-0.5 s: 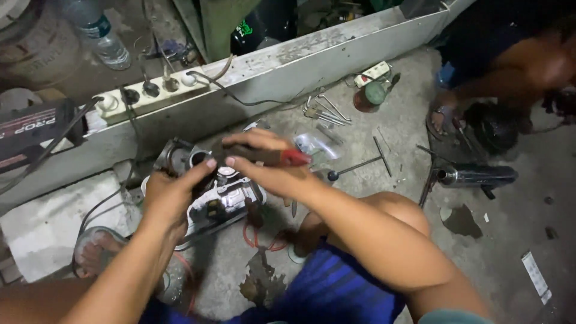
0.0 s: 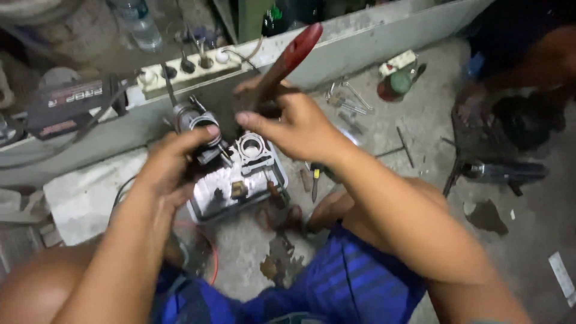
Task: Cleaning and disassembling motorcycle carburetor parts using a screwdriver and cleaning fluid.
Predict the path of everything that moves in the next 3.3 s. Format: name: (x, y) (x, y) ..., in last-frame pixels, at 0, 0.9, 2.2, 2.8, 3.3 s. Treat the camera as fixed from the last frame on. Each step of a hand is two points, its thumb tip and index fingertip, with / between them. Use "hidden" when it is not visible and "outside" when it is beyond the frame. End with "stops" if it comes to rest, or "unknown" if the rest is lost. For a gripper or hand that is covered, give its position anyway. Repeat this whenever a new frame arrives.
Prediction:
brush with red-tipped handle: (268, 81) (250, 101) (294, 124) (270, 152) (294, 91)
metal carburetor body: (201, 137) (186, 133) (216, 147) (209, 140) (208, 141)
left hand: (228, 127)/(220, 132) (194, 114)/(198, 126) (214, 128)/(232, 132) (205, 124)/(211, 142) (205, 128)/(210, 136)
right hand: (231, 122)/(236, 113) (212, 129)/(214, 108) (230, 157)/(238, 117) (223, 165)/(230, 134) (241, 126)/(251, 102)

